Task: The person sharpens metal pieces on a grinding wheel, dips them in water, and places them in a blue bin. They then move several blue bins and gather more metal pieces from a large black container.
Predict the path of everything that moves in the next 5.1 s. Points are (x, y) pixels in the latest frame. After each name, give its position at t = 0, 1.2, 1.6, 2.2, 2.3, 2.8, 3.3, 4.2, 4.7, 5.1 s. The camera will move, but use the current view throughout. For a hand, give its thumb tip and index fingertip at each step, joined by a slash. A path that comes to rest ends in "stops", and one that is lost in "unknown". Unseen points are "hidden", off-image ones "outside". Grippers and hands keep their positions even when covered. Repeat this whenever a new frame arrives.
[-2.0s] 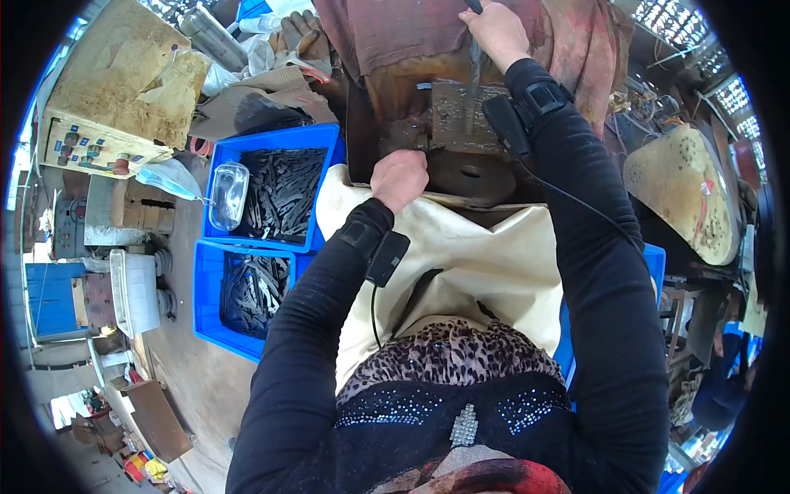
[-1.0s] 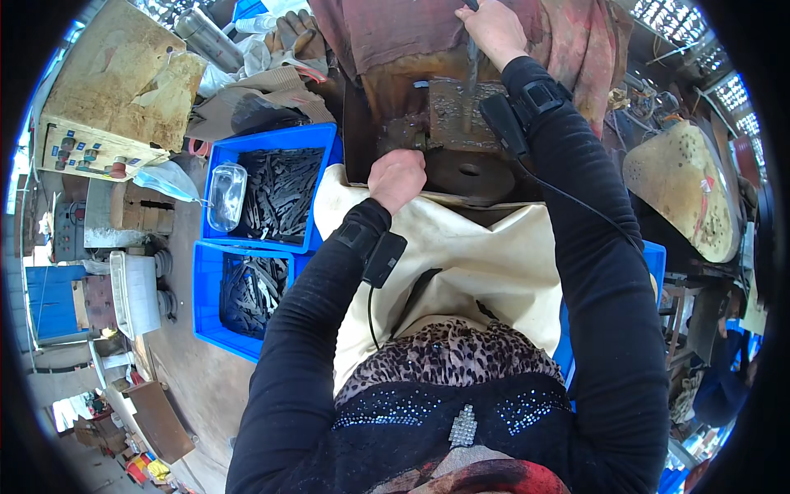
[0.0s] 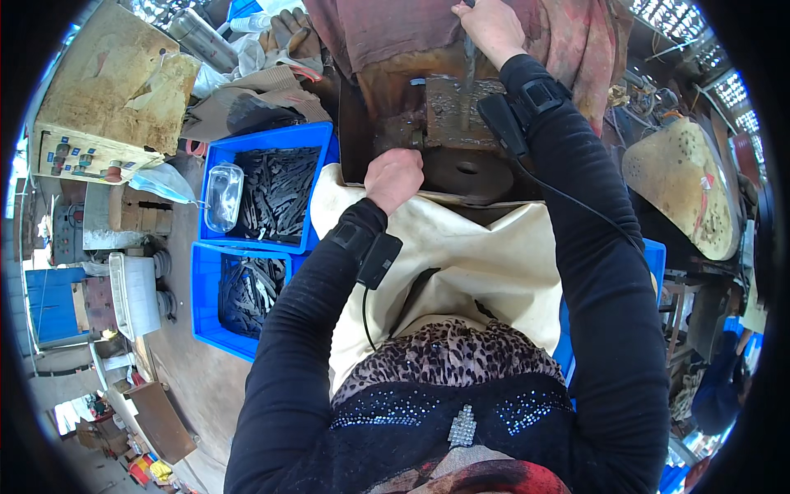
hinged metal clamp plate with lever handle: (464, 112) (464, 113) (464, 112) (467, 153) (476, 157) (477, 168) stops
bunch of black metal blades: (469, 2) hidden outside (488, 188) (483, 222) (469, 254) (531, 172) (520, 197) (498, 241) (475, 264)
single black metal blade: (430, 148) (430, 150) (427, 146) (393, 105) (419, 126) (434, 118) (453, 108) (439, 128) (452, 137) (452, 140)
left hand: (412, 168)/(419, 168) (413, 169)/(418, 170) (410, 164)/(416, 164) (394, 135)/(398, 121) (403, 137)/(407, 127) (413, 144)/(408, 144) (435, 137)/(423, 140) (412, 136)/(427, 124) (424, 139)/(442, 132) (421, 141)/(442, 134)
right hand: (459, 7)/(472, 10) (458, 5)/(473, 8) (452, 6)/(468, 5) (481, 197)/(491, 182) (476, 226)/(485, 211) (470, 263)/(476, 253) (521, 164)/(518, 160) (510, 199)/(503, 196) (484, 261)/(487, 246) (468, 275)/(469, 252)

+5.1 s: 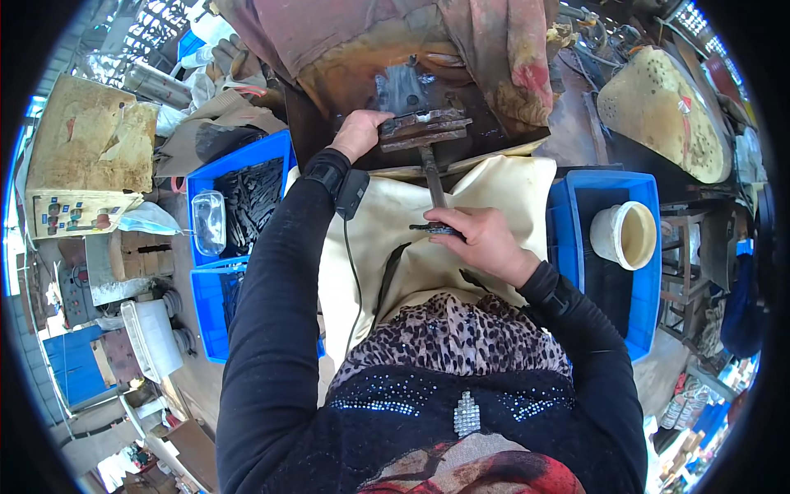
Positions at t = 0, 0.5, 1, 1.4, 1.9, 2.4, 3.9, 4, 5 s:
hinged metal clamp plate with lever handle: (423, 137) (420, 127) (407, 91) stops
bunch of black metal blades: (442, 230) (434, 206) outside outside (452, 55) (521, 141) hidden hidden (623, 256)
single black metal blade: (405, 117) (374, 114) hidden hidden hidden hidden hidden hidden hidden
left hand: (375, 126)/(394, 115) (346, 127)/(354, 110) (361, 142)/(359, 137) (363, 141)/(361, 145) (360, 141)/(359, 145) (350, 137)/(350, 135) (326, 140)/(329, 139) stops
right hand: (439, 242)/(433, 218) (440, 214)/(429, 195) (376, 14)/(388, 12) outside (440, 55)/(435, 52) (511, 155)/(512, 145) (589, 319)/(585, 323) (590, 319)/(585, 323) (620, 266)/(615, 274)

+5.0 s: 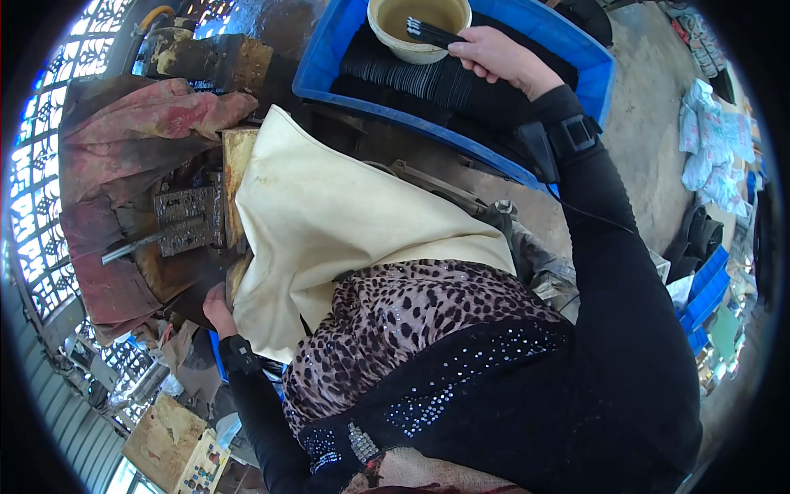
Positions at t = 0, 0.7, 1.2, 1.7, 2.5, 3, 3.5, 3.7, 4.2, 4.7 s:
bunch of black metal blades: (438, 37) (414, 28) (490, 97) (474, 128) (467, 129) (468, 125) (506, 103) (509, 103) (516, 108) (469, 131)
right hand: (450, 47)/(460, 58) (421, 23)/(421, 25) (497, 108)/(506, 112) (486, 140)/(492, 135) (479, 145)/(490, 141) (485, 141)/(487, 133) (518, 116)/(524, 110) (528, 114)/(529, 107) (535, 123)/(536, 117) (484, 145)/(483, 126)

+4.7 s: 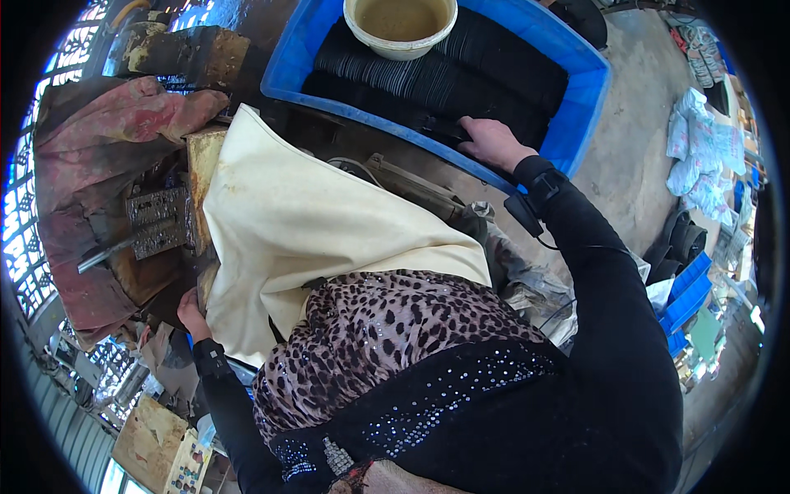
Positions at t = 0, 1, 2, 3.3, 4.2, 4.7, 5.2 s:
hinged metal clamp plate with lever handle: (159, 222) (159, 222) (159, 222) (167, 212) (171, 208) (170, 208) (170, 245)
left hand: (193, 294)/(196, 286) (193, 294)/(196, 287) (194, 288)/(196, 282) (198, 275)/(204, 273) (200, 275)/(205, 273) (198, 273)/(205, 272) (195, 271)/(172, 275)
right hand: (463, 146)/(464, 126) (459, 151)/(463, 135) (463, 118)/(464, 108) (86, 262)/(85, 235) (86, 253)/(91, 234) (87, 253)/(89, 236) (187, 289)/(180, 281)

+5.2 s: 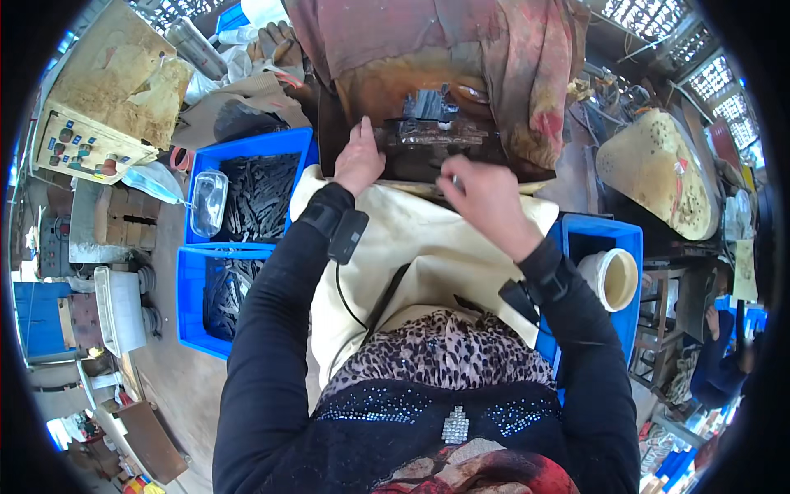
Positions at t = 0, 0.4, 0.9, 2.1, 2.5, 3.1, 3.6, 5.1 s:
hinged metal clamp plate with lever handle: (442, 138) (441, 159) stops
single black metal blade: (393, 121) (410, 139) (405, 116) (622, 285) (600, 288) (589, 340) (550, 347) hidden
left hand: (380, 152)/(367, 121) (390, 145)/(389, 143) (397, 146)/(396, 158) (373, 133)/(361, 121) (362, 132)/(353, 124) (348, 131)/(344, 126) (346, 134)/(345, 130) (353, 140)/(353, 137)
right hand: (444, 181)/(453, 174) (444, 235)/(446, 228) (452, 209)/(458, 192) (622, 294)/(620, 295) (611, 292)/(612, 293) (590, 351)/(586, 348) (547, 360)/(546, 357) (570, 334)/(569, 332)

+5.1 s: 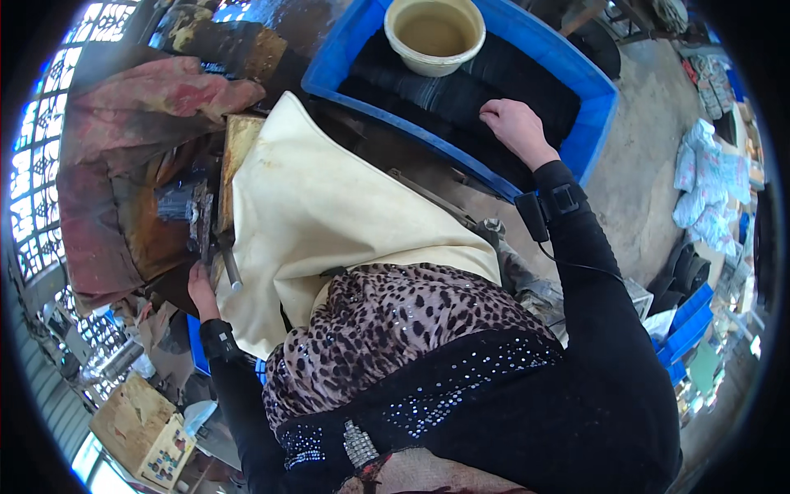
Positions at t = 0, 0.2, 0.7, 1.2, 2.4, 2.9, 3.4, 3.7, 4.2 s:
single black metal blade: hidden hidden hidden hidden (247, 317) (172, 272) (202, 217) (205, 207) hidden
left hand: (201, 265)/(201, 259) (202, 261)/(201, 254) (210, 258)/(206, 255) (218, 256)/(200, 257) (252, 329)/(253, 326) (185, 291)/(176, 284) (203, 235)/(199, 220) (206, 233)/(203, 215) (192, 264)/(181, 253)
right hand: (485, 117)/(485, 114) (455, 104)/(455, 102) (345, 113)/(346, 106) (269, 247)/(237, 238) (262, 255)/(247, 245) (262, 263)/(250, 255) (261, 265)/(251, 258) (259, 266)/(250, 259) (252, 277)/(254, 265)

